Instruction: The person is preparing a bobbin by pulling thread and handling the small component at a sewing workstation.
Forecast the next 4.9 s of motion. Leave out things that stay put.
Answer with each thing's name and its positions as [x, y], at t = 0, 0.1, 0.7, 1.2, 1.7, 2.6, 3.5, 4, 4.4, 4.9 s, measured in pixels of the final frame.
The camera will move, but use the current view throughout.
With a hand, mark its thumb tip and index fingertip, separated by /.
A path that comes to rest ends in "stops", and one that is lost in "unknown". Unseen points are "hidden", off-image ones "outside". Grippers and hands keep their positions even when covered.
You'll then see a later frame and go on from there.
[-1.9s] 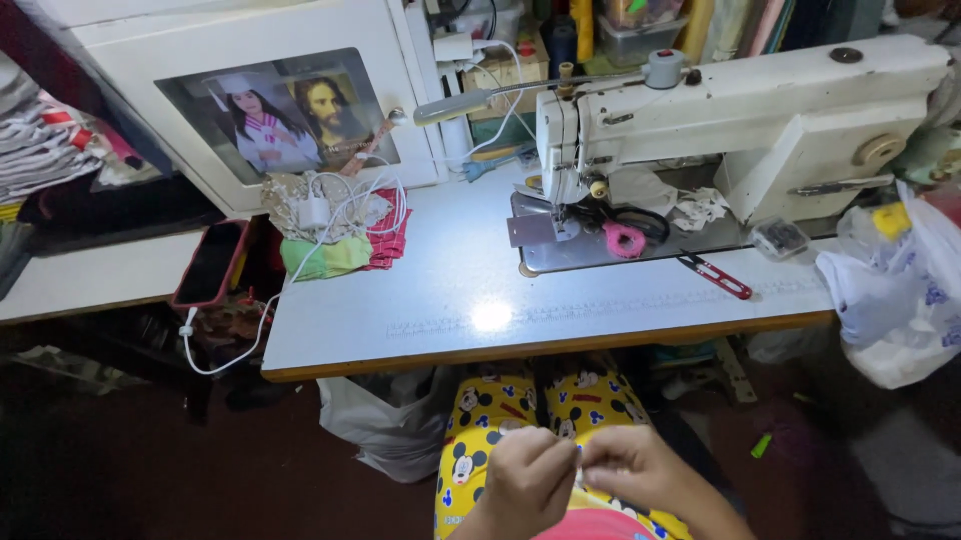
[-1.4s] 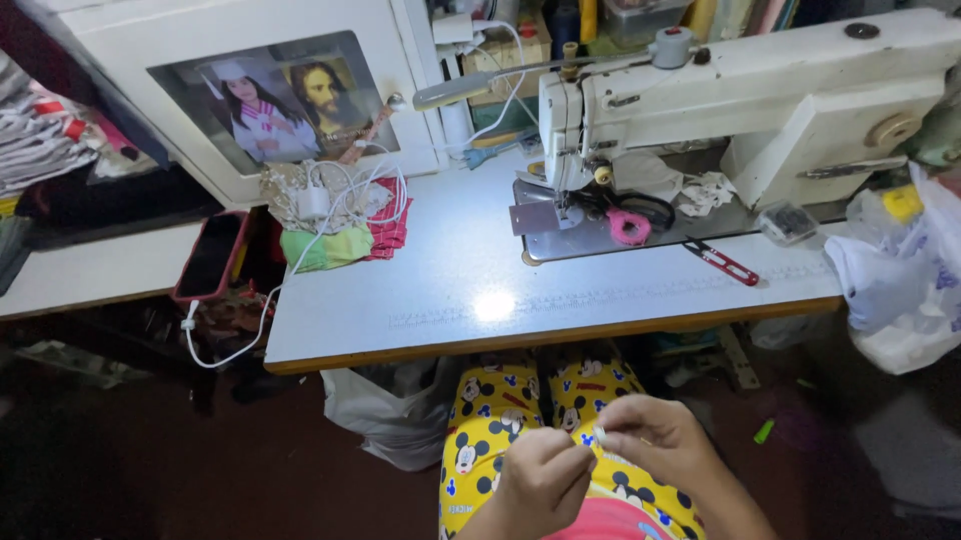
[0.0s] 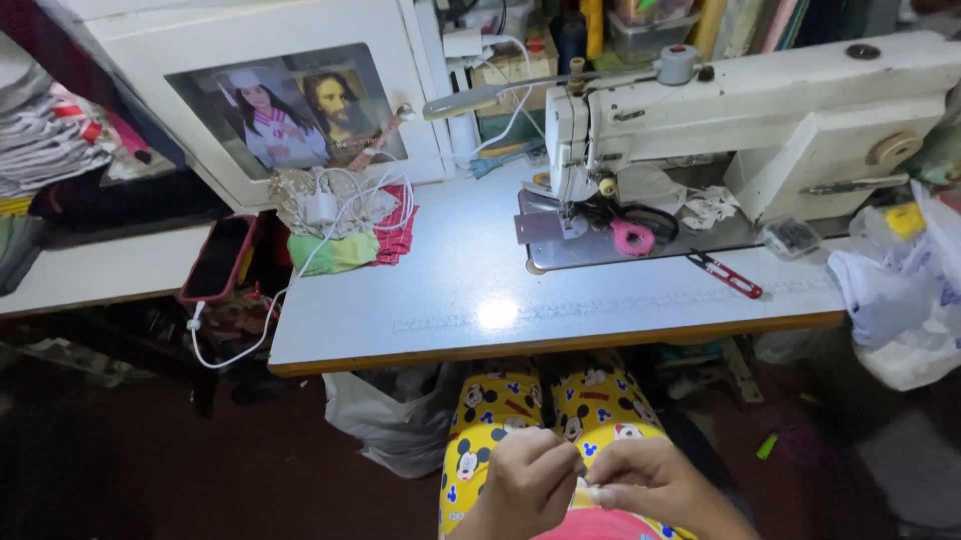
small metal bobbin: [580, 469] [580, 469] [581, 467] [585, 457] [590, 447] [585, 449] hidden hidden [575, 431] [587, 432]
left hand: [576, 457]/[573, 476] [584, 464]/[580, 489] [578, 453]/[572, 471] [568, 444]/[565, 464] [587, 449]/[577, 464] [582, 444]/[579, 451] [584, 450]/[589, 453] [580, 431]/[581, 438] [574, 424]/[575, 433] [587, 444]/[587, 418]
right hand: [596, 482]/[594, 478] [608, 455]/[607, 454] [598, 484]/[598, 486] [594, 475]/[594, 477] [600, 466]/[603, 461] [597, 465]/[596, 459] [630, 392]/[627, 382] [606, 456]/[609, 447] [600, 477]/[596, 468] [595, 434]/[588, 427]

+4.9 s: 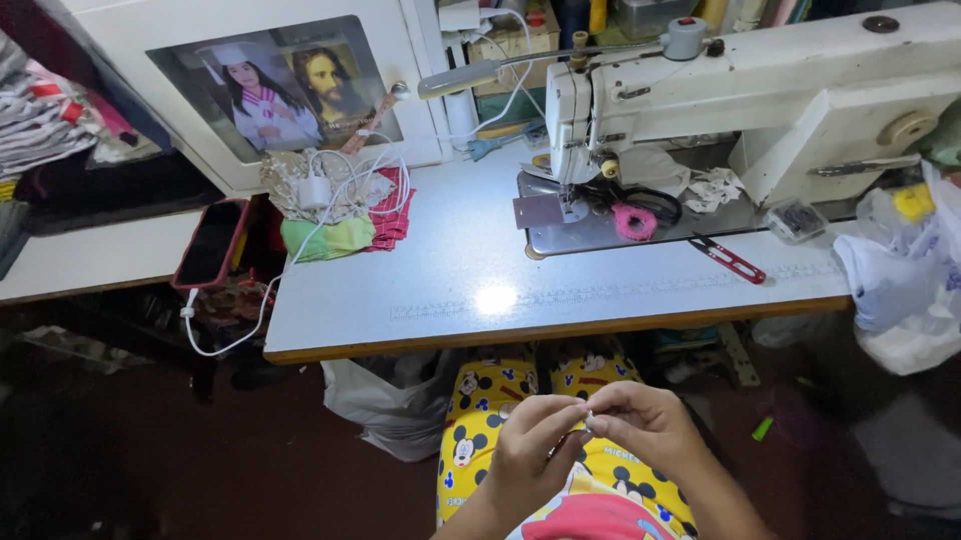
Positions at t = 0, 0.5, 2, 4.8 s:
small metal bobbin: [586, 418] [523, 411] [526, 447] [145, 425]
white thread strand: [589, 422] [543, 400] hidden [509, 380]
left hand: [585, 431]/[586, 405] [529, 425]/[522, 400] [527, 460]/[524, 434] [134, 446]/[151, 416]
right hand: [593, 420]/[587, 412] [611, 471]/[595, 439] [655, 391]/[675, 385] unknown

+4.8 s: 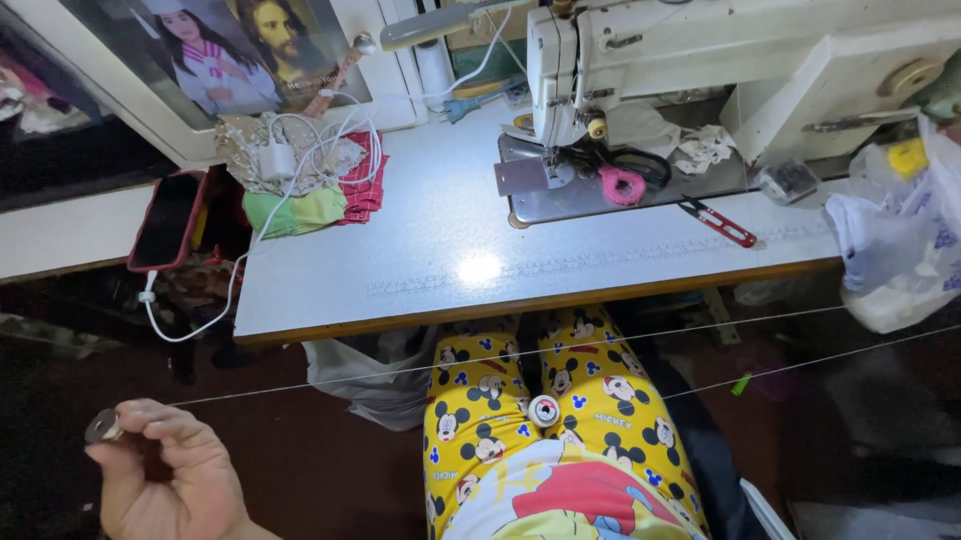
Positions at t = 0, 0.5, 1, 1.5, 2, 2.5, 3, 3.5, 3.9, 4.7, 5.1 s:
small metal bobbin: [104, 428] [130, 428] [320, 438] [432, 447] [446, 423] [483, 389] [521, 393] [538, 393] [546, 419] [561, 441] [572, 448]
white thread strand: [495, 357] [501, 343] [608, 358] hidden hidden hidden hidden [550, 411] hidden hidden hidden
left hand: [93, 452]/[111, 416] [122, 452]/[140, 414] [305, 460]/[293, 425] [425, 456]/[427, 428] [445, 432]/[439, 408] [490, 402]/[482, 381] [522, 401]/[515, 385] [541, 404]/[535, 388] [554, 436]/[551, 418] [564, 448]/[565, 432] [569, 448]/[570, 439]

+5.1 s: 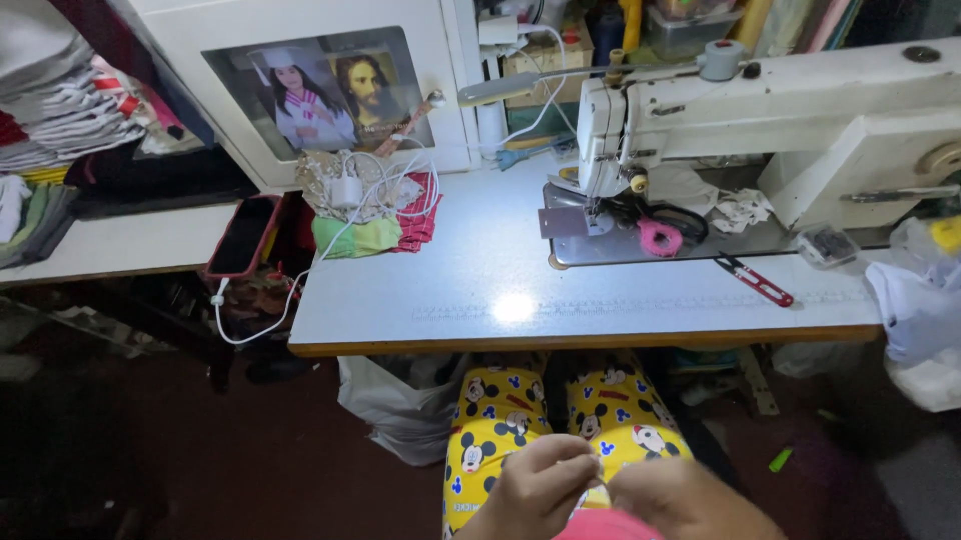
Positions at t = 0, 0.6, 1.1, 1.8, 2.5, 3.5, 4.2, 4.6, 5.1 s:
small metal bobbin: [596, 471] [596, 468] hidden hidden [606, 476] [609, 480] [592, 449] [590, 457] [612, 482]
left hand: [593, 470]/[594, 463] [598, 478]/[597, 463] [616, 496]/[615, 487] [616, 487]/[613, 481] [613, 485]/[610, 480] [606, 476]/[605, 474] [595, 462]/[593, 452] [598, 467]/[596, 457] [603, 477]/[609, 474]
right hand: [613, 508]/[644, 522] [603, 509]/[644, 514] [615, 453]/[639, 472] [617, 453]/[632, 469] [605, 452]/[611, 465] [602, 449]/[623, 465] unknown

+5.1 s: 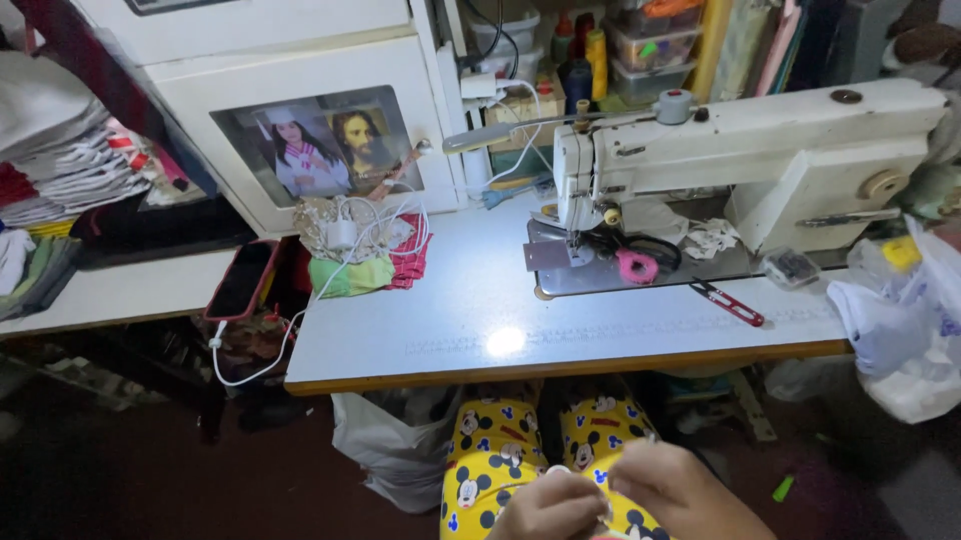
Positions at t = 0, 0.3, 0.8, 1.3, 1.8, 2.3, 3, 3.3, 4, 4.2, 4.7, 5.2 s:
small metal bobbin: [604, 510] [578, 478] [605, 509] [583, 473] [543, 457] [457, 431] [154, 489] [213, 466] [167, 475] [164, 500] outside outside
white thread strand: hidden hidden hidden [593, 476] [565, 457] [525, 429] [489, 413] [555, 408] [545, 439] [429, 489] [340, 519] outside
left hand: [594, 506]/[600, 503] [585, 489]/[583, 483] [605, 509]/[604, 504] [588, 479]/[584, 475] [547, 465]/[542, 445] [455, 445]/[455, 421] [153, 506]/[163, 480] [205, 487]/[218, 458] [164, 493]/[167, 484] [152, 522]/[158, 510] outside outside
right hand: [599, 492]/[632, 509] [603, 528]/outside [604, 482]/[621, 500] [591, 474]/[608, 493] [577, 464]/[577, 481] [568, 439]/[565, 455] [759, 379]/[749, 361] [902, 351]/[886, 335] [885, 414]/[883, 424] [824, 478]/[831, 484] [711, 476]/[702, 467] [621, 467]/[622, 467]

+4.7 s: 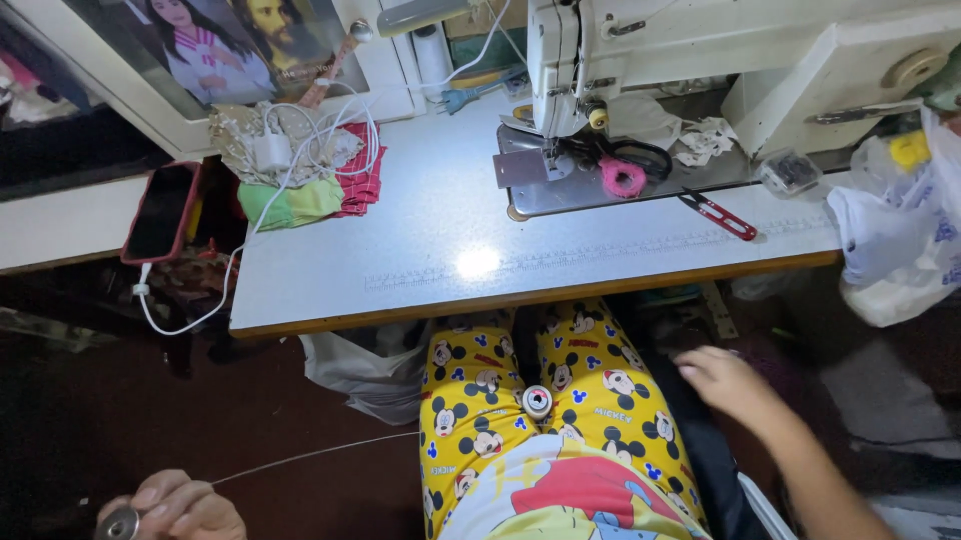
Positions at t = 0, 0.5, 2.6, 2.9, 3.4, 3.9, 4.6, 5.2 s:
small metal bobbin: [117, 525] [92, 525] [170, 481] [149, 488] [111, 511] [109, 512] [123, 506] [169, 490]
white thread strand: [323, 451] [320, 471] [339, 428] [369, 402] [350, 411] [349, 447] [362, 417] [353, 410]
left hand: [123, 497]/[136, 509] [84, 513]/[101, 509] [160, 504]/[159, 484] [138, 511]/[145, 496] outside/[104, 510] outside/[100, 510] [108, 531]/[116, 513] [156, 502]/[157, 486]
right hand: [687, 377]/[678, 370] [603, 376]/[604, 376] [869, 332]/[852, 328] [666, 372]/[652, 364] [593, 383]/[596, 382] [568, 377]/[564, 390] [924, 229]/[915, 242] unknown

